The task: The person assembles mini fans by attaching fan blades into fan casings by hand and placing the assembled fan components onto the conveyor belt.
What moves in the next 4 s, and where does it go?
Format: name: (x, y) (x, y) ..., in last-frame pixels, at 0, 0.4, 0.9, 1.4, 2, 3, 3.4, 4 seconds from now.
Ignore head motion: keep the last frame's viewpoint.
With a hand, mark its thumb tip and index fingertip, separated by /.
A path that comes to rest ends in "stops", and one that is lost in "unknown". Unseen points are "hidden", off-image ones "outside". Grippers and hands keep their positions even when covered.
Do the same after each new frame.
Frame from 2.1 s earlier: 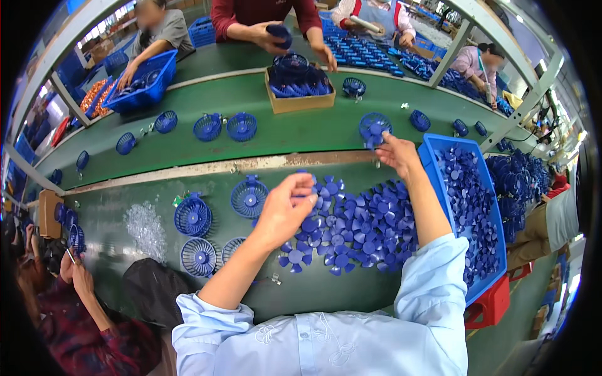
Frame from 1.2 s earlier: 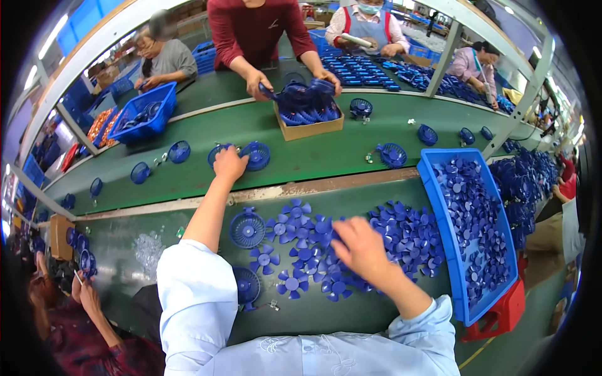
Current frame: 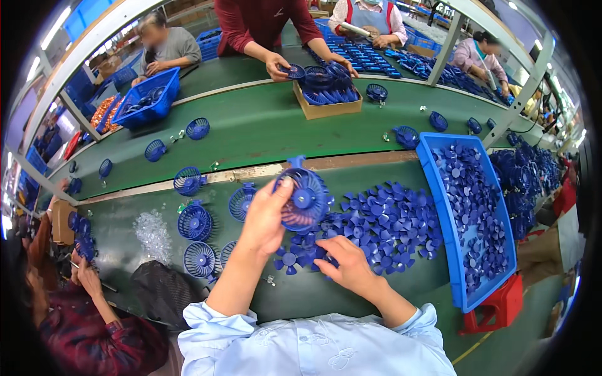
blue round fan casing: (303, 199) (317, 205) (322, 203) (325, 209) (316, 179) (331, 118) stops
blue round fan casing: (198, 128) (198, 128) (198, 128) (198, 128) (198, 128) (236, 120) (269, 143) (284, 144)
blue fan blade: (325, 254) (354, 232) (321, 207) (325, 210) (316, 180) (332, 118) stops
blue fan blade: hidden hidden hidden hidden hidden (300, 250) (274, 273) (279, 276)
left hand: (286, 176)/(300, 179) (306, 192)/(319, 195) (319, 202)/(325, 207) (325, 208)/(325, 198) (309, 193)/(301, 185) (252, 132)/(247, 122) (272, 158)/(272, 158) (280, 142)/(279, 141)
right hand: (318, 263)/(320, 244) (354, 242)/(361, 220) (328, 225)/(330, 203) (338, 224)/(350, 196) (328, 177)/(333, 177) (311, 257)/(314, 241) (285, 288)/(283, 270) (295, 282)/(292, 266)

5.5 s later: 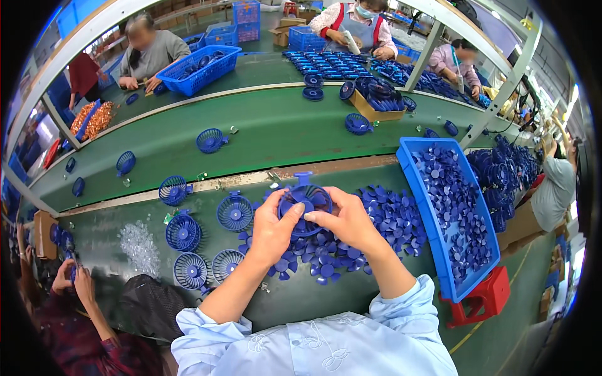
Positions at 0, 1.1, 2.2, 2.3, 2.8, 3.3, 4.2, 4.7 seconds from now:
blue round fan casing: (305, 209) (318, 115) stops
blue round fan casing: (211, 140) (233, 143) (258, 192) (292, 174) (305, 187) (275, 173) (275, 186) (280, 186)
blue fan blade: (304, 209) (318, 115) stops
blue fan blade: hidden hidden hidden hidden (318, 280) (311, 250) (289, 280) (276, 276)
left hand: (300, 203)/(298, 192) (238, 154)/(239, 149) (243, 179)/(241, 177) (267, 167)/(264, 162) (304, 181)/(307, 174) (280, 172)/(281, 160) (286, 185)/(293, 178) (287, 185)/(290, 184)
right hand: (313, 213)/(320, 191) (290, 206)/(289, 190) (305, 303)/(301, 294) (314, 298)/(309, 288) (318, 285)/(315, 268) (316, 254)/(308, 238) (302, 281)/(287, 276) (289, 279)/(275, 276)

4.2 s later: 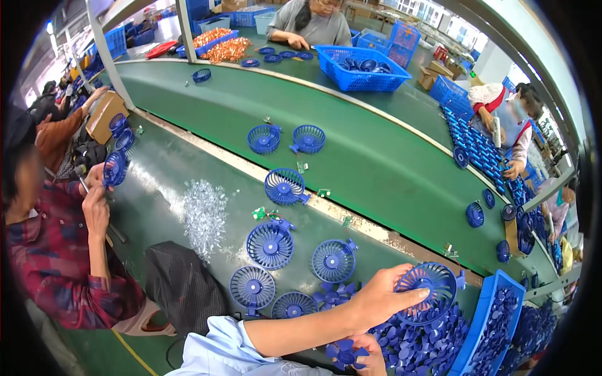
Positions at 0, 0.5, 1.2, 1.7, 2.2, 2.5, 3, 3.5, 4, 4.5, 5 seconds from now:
blue round fan casing: (425, 293) (429, 295) (422, 299) (423, 307) (425, 269) (452, 216) stops
blue round fan casing: (309, 139) (309, 139) (309, 139) (309, 139) (309, 139) (343, 158) (379, 180) (447, 285) (420, 308) (471, 240) (471, 240)
blue round fan casing: (264, 138) (264, 138) (264, 138) (264, 138) (264, 138) (264, 138) (264, 138) (264, 138) (264, 138) (330, 172) (378, 198)
blue fan blade: (346, 354) (346, 355) (424, 328) (421, 306) (425, 269) (452, 216) stops
blue fan blade: hidden hidden hidden hidden hidden hidden (404, 306) (432, 291) (410, 301) (471, 240) (471, 240)
left hand: (430, 293)/(432, 282) (430, 294)/(427, 288) (422, 278)/(427, 289) (426, 305)/(424, 296) (430, 265)/(423, 260) (383, 170)/(377, 160) (365, 163)/(361, 162) (430, 254)/(424, 265) (406, 297)/(405, 284) (386, 189)/(379, 175) (361, 178)/(359, 179)
right hand: (356, 362)/(341, 344) (355, 363)/(339, 346) (416, 339)/(436, 321) (425, 326)/(452, 311) (429, 274)/(425, 273) (418, 292)/(426, 283) (399, 308)/(408, 298) (421, 307)/(442, 291) (416, 308)/(441, 290) (448, 263)/(448, 254) (460, 335)/(467, 327)

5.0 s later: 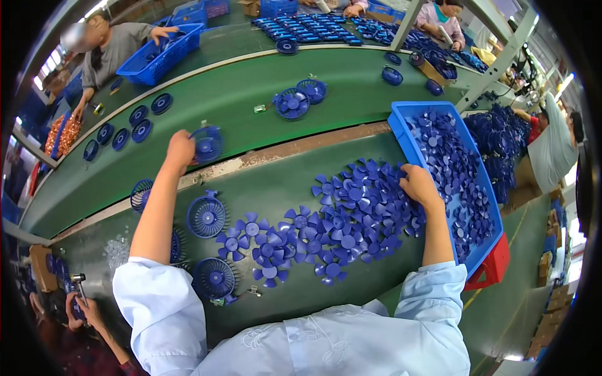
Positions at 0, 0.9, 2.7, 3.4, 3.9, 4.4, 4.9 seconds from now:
blue round fan casing: (205, 144) (265, 211) (293, 92) stops
blue round fan casing: (206, 216) (206, 216) (202, 225) (209, 251) (204, 248) (184, 267) (217, 226)
blue fan blade: (402, 177) (268, 217) (301, 85) stops
blue fan blade: hidden hidden (310, 186) (294, 207) (144, 305) (157, 284) (212, 232)
left hand: (192, 139)/(193, 141) (265, 197)/(280, 200) (187, 217)/(185, 212) (206, 241)/(207, 230) (202, 222)/(220, 225) (217, 238)/(222, 227) (205, 229)/(204, 222)
right hand: (404, 181)/(405, 169) (287, 229)/(279, 206) (307, 180)/(308, 176) (296, 204)/(293, 197) (239, 258)/(228, 238) (231, 253)/(219, 226) (245, 210)/(251, 201)

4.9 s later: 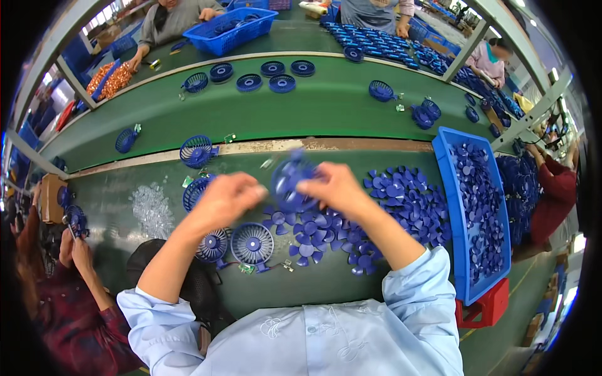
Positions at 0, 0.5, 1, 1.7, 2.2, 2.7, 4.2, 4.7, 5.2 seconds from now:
blue round fan casing: (197, 151) (197, 151) (234, 173) (267, 196) (269, 207) (287, 158) (396, 116) stops
blue round fan casing: (293, 182) (436, 125) stops
blue round fan casing: (126, 140) (126, 140) (126, 140) (126, 140) (126, 140) (126, 140) (126, 140) (179, 129) (207, 152)
blue round fan casing: (199, 195) (199, 195) (199, 195) (199, 195) (199, 195) hidden (265, 167) (267, 179) (267, 179)
blue fan blade: (293, 183) (343, 110) (343, 110) (343, 110) (343, 110) (343, 110) hidden hidden hidden
blue fan blade: hidden (370, 185) (321, 189) (251, 202) (264, 206) (294, 157) (332, 109) stops
left hand: (259, 193)/(256, 187) (225, 183)/(225, 181) (222, 166)/(218, 164) (259, 171)/(273, 185) (272, 211)/(269, 188) (257, 192)/(255, 163) (228, 199)/(229, 173) (182, 137)/(180, 122) (186, 156)/(190, 152)
right hand: (300, 186)/(306, 181) (375, 193)/(373, 179) (329, 198)/(333, 182) (278, 214)/(273, 190) (284, 211)/(281, 177) (287, 167)/(296, 152) (288, 177)/(284, 171) (299, 235)/(289, 213) (313, 216)/(312, 202)

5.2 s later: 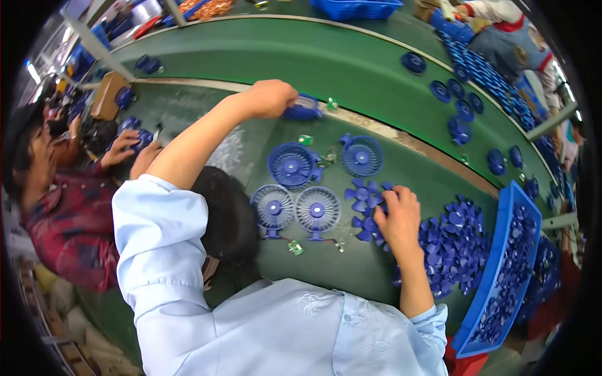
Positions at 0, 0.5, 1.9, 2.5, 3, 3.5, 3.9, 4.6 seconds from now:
blue round fan casing: (301, 107) (292, 134) (292, 134) (292, 134) (292, 134) (292, 134) (292, 134) (299, 110)
blue round fan casing: (362, 155) (358, 166) (336, 154) (320, 180) (348, 188) (351, 205) (380, 172) (447, 133)
blue fan blade: hidden hidden (382, 191) (378, 189) (351, 195) (351, 205) (380, 172) (447, 133)
blue fan blade: hidden hidden hidden (431, 199) (431, 199) (431, 199) (431, 199) (413, 185)
left hand: (278, 103)/(282, 100) (343, 207)/(347, 195) (353, 148)/(350, 144) (328, 175)/(331, 170) (343, 168)/(349, 182) (349, 205)/(348, 188) (335, 155)/(330, 133) (285, 106)/(288, 110)
right hand: (381, 209)/(386, 196) (386, 213)/(387, 194) (390, 199)/(391, 183) (375, 201)/(383, 194) (357, 214)/(369, 193) (363, 210)/(382, 181) (387, 180)/(390, 176) (422, 190)/(422, 178)

